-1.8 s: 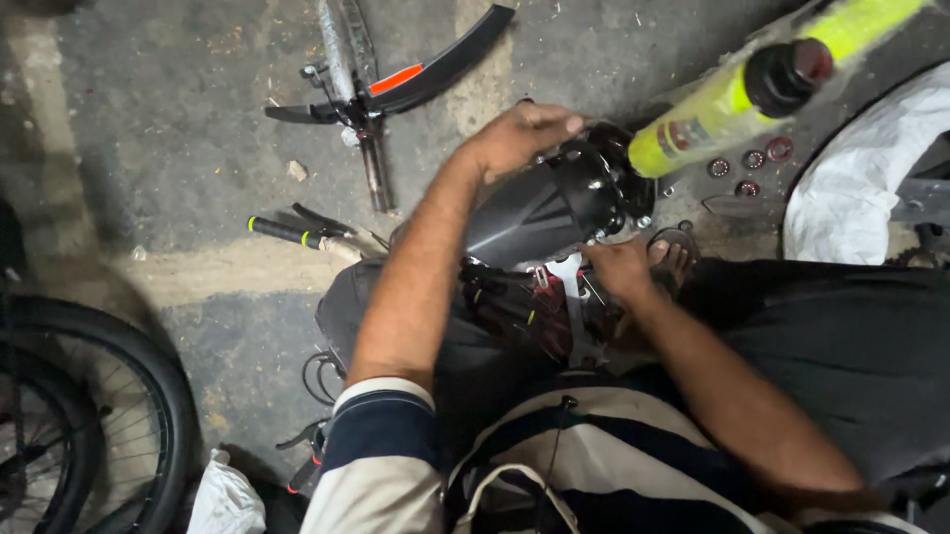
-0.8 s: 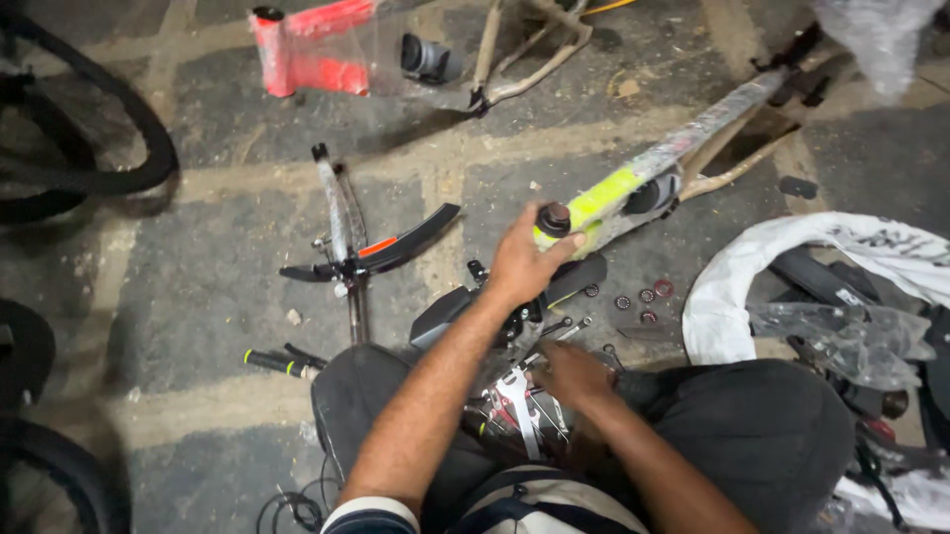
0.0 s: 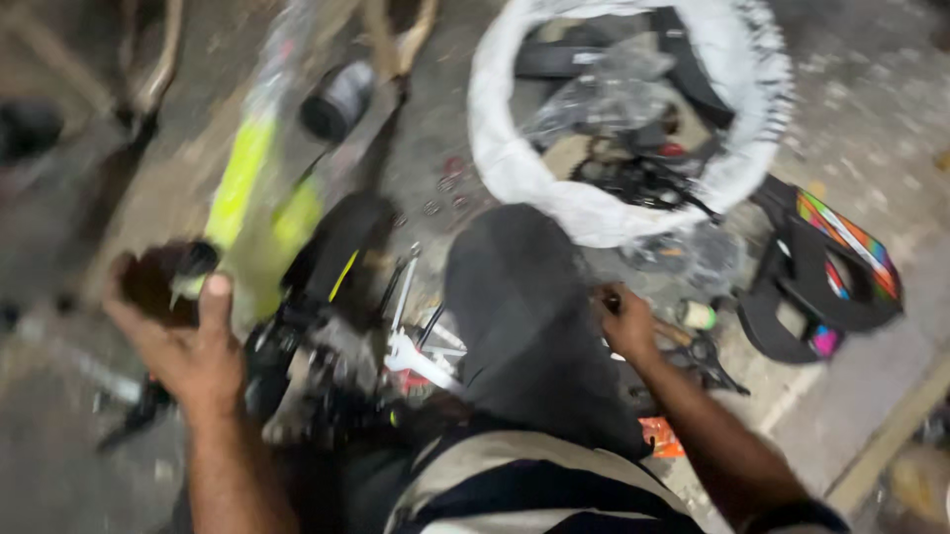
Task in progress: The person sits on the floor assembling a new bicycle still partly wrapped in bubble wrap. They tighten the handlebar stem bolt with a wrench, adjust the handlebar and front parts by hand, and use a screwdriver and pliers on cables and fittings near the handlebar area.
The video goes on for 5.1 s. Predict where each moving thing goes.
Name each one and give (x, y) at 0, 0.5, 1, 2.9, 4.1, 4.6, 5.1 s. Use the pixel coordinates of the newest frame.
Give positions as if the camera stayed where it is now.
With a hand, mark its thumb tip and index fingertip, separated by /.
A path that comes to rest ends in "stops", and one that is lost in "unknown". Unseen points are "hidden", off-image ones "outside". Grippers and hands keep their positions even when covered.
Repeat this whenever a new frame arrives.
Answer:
paper-wrapped handlebar with black and neon-yellow grips: (186, 529) (186, 529) (186, 529) outside outside outside outside
left hand: (217, 282)/(133, 261) outside outside outside outside outside (471, 484)/(408, 424)
right hand: (600, 292)/(606, 285) (490, 222)/(488, 204) (422, 260)/(419, 245) (283, 335)/(249, 304) outside outside outside

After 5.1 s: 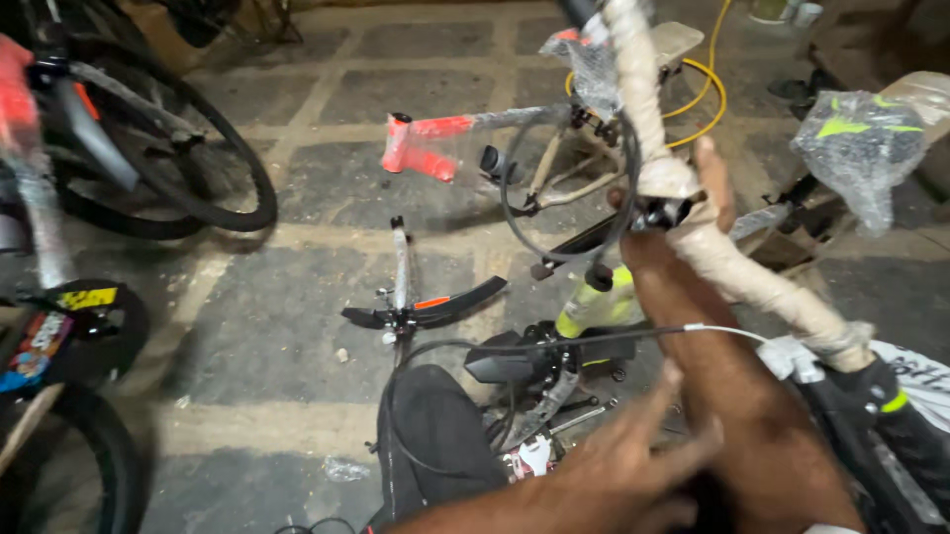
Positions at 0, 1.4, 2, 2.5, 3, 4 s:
paper-wrapped handlebar with black and neon-yellow grips: (672, 200) (695, 191) (644, 191) (648, 212) (643, 216) (615, 240)
left hand: (687, 513)/(722, 426) (620, 284)/(608, 272) (640, 279)/(621, 256) (644, 278)/(623, 266) (639, 274)/(622, 268) (630, 281)/(615, 268)
right hand: (672, 159)/(666, 158) (716, 154)/(724, 159) (653, 171)/(670, 158) (652, 199)/(673, 172) (653, 200)/(672, 178) (644, 142)/(607, 199)

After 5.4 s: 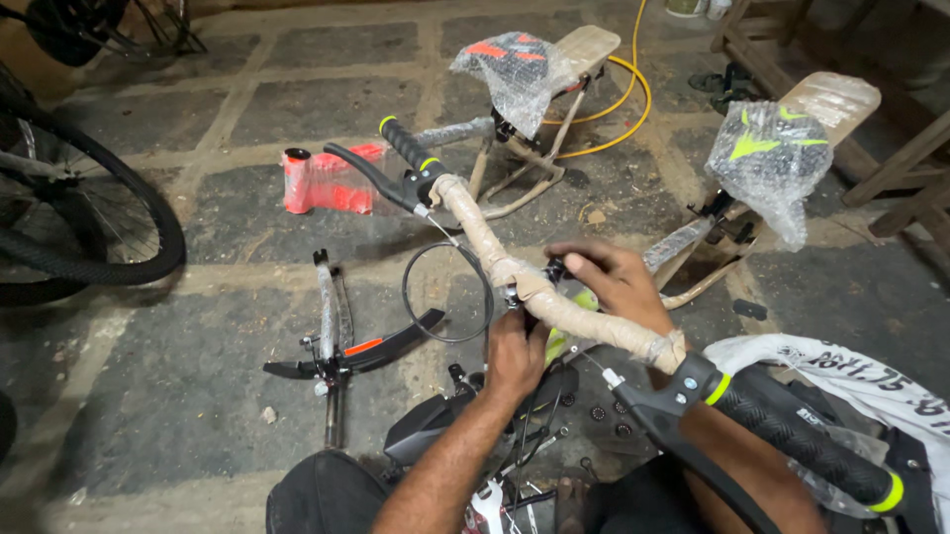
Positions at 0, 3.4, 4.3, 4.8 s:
paper-wrapped handlebar with black and neon-yellow grips: (527, 285) (630, 336) (534, 282) (533, 281)
left hand: (545, 323)/(538, 315) (564, 334)/(548, 325) (552, 318)/(546, 308) (552, 317)/(548, 309)
right hand: (569, 265)/(556, 256) (585, 323)/(607, 317) (558, 256)/(589, 265) (556, 252)/(589, 261)

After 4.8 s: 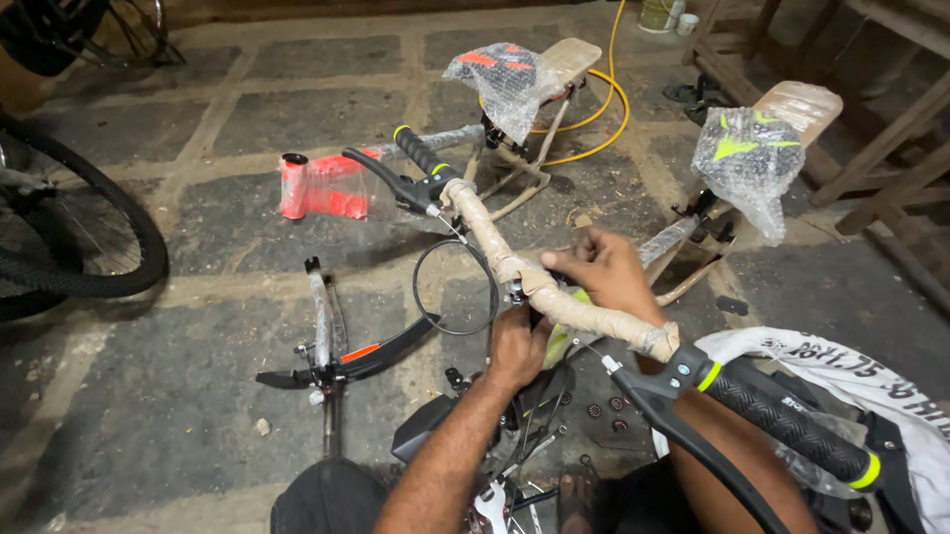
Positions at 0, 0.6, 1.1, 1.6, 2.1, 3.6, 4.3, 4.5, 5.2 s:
left hand: (550, 316)/(546, 309) (549, 318)/(546, 309) (548, 315)/(541, 306) (547, 313)/(544, 299) (549, 318)/(543, 308) (560, 289)/(566, 274) (550, 285)/(540, 277) (528, 287)/(528, 273) (546, 316)/(541, 309)
right hand: (554, 252)/(586, 260) (561, 255)/(591, 263) (550, 253)/(580, 260) (554, 255)/(557, 252) (560, 255)/(571, 251) outside/(463, 531) (461, 474)/(464, 464) (467, 513)/(469, 500) (659, 264)/(654, 252)

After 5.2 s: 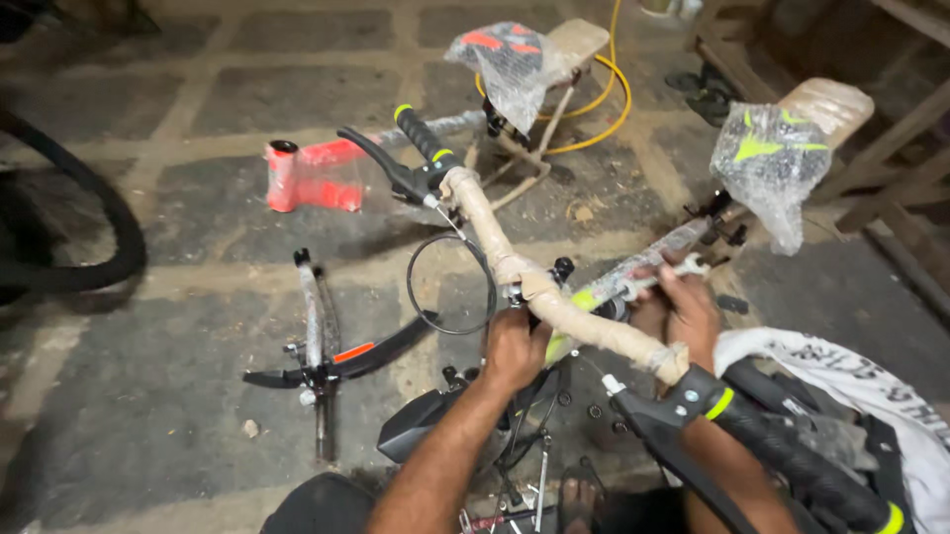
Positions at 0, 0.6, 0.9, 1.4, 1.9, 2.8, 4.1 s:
paper-wrapped handlebar with black and neon-yellow grips: (531, 285) (515, 282) (516, 275) (514, 282) (509, 282) (515, 288) (518, 291)
silver combination wrench: (662, 276) (608, 257) (611, 267) (611, 262) (552, 263) (591, 270) (589, 291)
right hand: (665, 278)/(660, 265) (617, 249)/(605, 236) (607, 261)/(627, 247) (625, 246)/(600, 247) (569, 220)/(548, 217) (648, 266)/(625, 263) (623, 298)/(611, 292)

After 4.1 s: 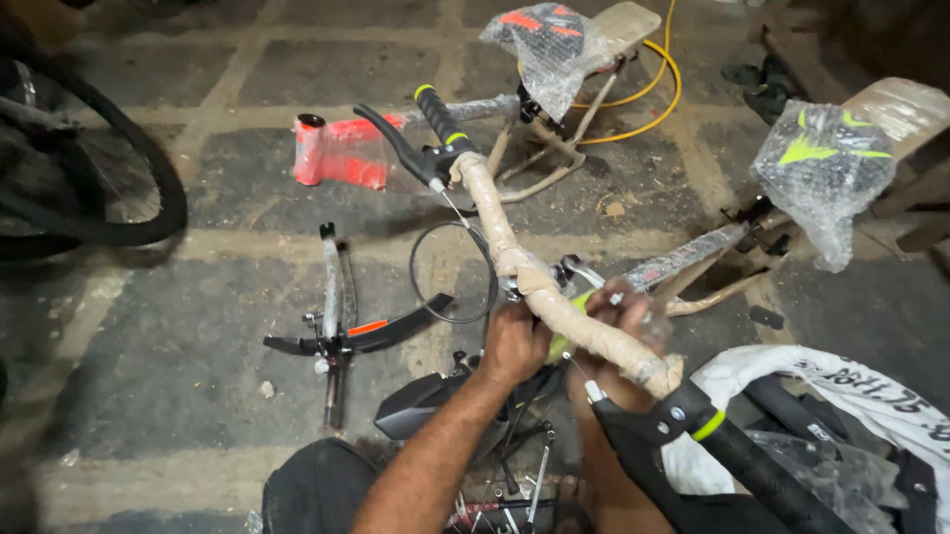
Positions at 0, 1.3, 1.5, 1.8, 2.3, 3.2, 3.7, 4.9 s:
silver combination wrench: (604, 288) (610, 269) (609, 272) (609, 276) (614, 276) (610, 266) (618, 285) (611, 297)
right hand: (639, 299)/(628, 291) (666, 264)/(649, 260) (661, 263)/(646, 264) (663, 275)/(652, 272) (649, 262)/(641, 250) (662, 253)/(647, 242) (675, 301)/(672, 278) (658, 332)/(666, 310)

